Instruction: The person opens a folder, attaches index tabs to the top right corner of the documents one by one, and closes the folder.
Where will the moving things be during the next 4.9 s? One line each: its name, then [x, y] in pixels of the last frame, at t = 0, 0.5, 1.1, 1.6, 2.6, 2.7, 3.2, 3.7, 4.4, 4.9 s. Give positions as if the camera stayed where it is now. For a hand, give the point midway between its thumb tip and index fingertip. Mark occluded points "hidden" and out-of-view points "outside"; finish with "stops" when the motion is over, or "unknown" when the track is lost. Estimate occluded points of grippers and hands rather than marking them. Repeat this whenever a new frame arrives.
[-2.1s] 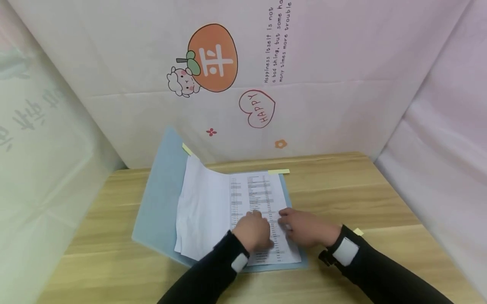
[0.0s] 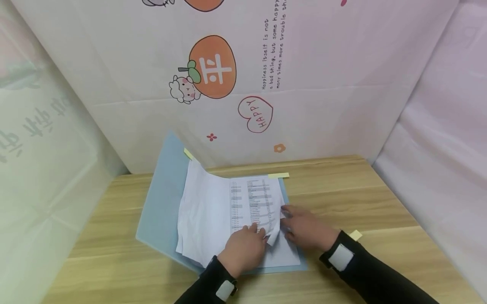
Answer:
printed sheet with yellow tab: [256, 213] [258, 215] [257, 214] [258, 215] [257, 215] [256, 215] [249, 217] [238, 212] [209, 211] [206, 214]
left hand: [271, 239] [278, 242] [284, 244] [284, 246] [285, 251] [284, 248] [261, 240] [236, 236] [209, 243] [200, 241]
right hand: [287, 228] [284, 237] [287, 238] [288, 236] [288, 238] [285, 236] [279, 233] stops

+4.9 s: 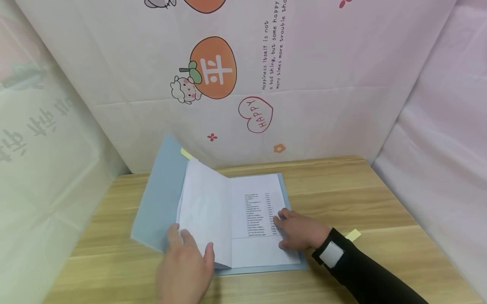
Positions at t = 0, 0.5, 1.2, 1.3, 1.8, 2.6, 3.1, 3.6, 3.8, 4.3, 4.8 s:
left hand: [201, 239] [251, 248] [251, 255] [252, 259] [252, 267] stops
right hand: [280, 232] [280, 232] [280, 230] [281, 229] [232, 235] [231, 198] [229, 196] [227, 231] [227, 244] [230, 250] [250, 230]

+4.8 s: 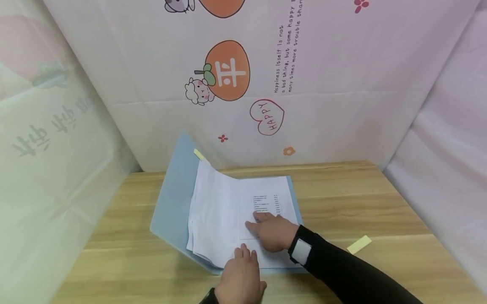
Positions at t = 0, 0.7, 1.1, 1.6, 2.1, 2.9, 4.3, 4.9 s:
yellow index tab pad: [359, 245] [359, 245] [359, 245] [359, 245] [352, 242] [334, 232] [266, 234] [268, 236]
left hand: [264, 269] [263, 268] [257, 265] [256, 264] [257, 265] [259, 268] [272, 233] [269, 234]
right hand: [259, 232] [303, 228] [331, 231] [354, 240] [356, 243] [337, 234] [270, 236] [273, 239]

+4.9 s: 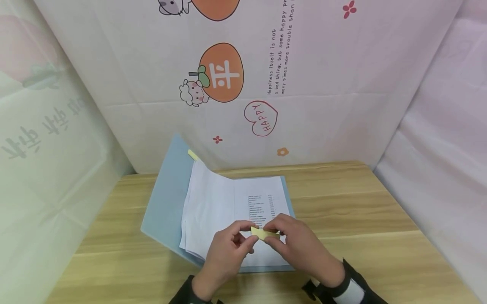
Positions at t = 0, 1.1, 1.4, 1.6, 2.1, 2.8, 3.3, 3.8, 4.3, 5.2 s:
yellow index tab pad: [263, 233] [258, 233] [258, 232] [258, 233] [254, 232] [305, 268] [315, 293] [321, 291] [339, 261] hidden
single yellow index tab: hidden hidden hidden [260, 230] [266, 230] [298, 221] [304, 221] [307, 221] [312, 222] [307, 219]
left hand: [263, 232] [261, 231] [259, 230] [258, 229] [251, 223] [304, 273] outside outside [331, 279] [328, 251]
right hand: [268, 237] [271, 237] [272, 236] [272, 235] [281, 233] [313, 225] [319, 226] [321, 226] [327, 226] [322, 224]

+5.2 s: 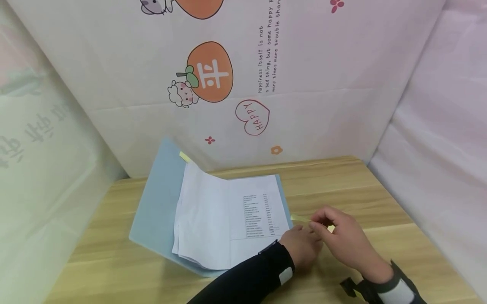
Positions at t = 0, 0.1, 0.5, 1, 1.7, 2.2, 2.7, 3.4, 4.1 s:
single yellow index tab: [301, 219] [301, 219] [301, 218] [303, 205] [285, 205] [278, 209] [274, 229] [273, 211] [274, 189]
left hand: [324, 249] [322, 250] [321, 250] [303, 227] [285, 203] [267, 211] [262, 204] [264, 210] [267, 199]
right hand: [316, 223] [316, 223] [316, 221] [317, 210] [296, 209] [286, 212] [282, 229] [280, 211] [282, 191]

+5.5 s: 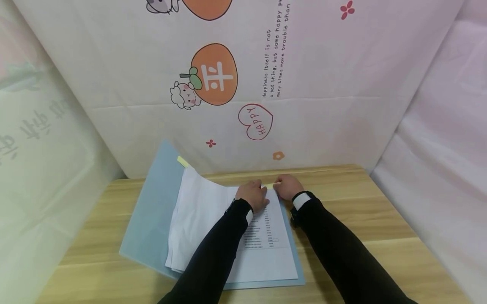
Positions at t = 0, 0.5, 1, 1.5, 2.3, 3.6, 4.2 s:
left hand: [272, 196] [272, 195] [273, 194] [274, 196] [276, 230] [278, 247] [279, 249]
right hand: [280, 186] [275, 187] [275, 190] [276, 198] [275, 201] [282, 251] [282, 265]

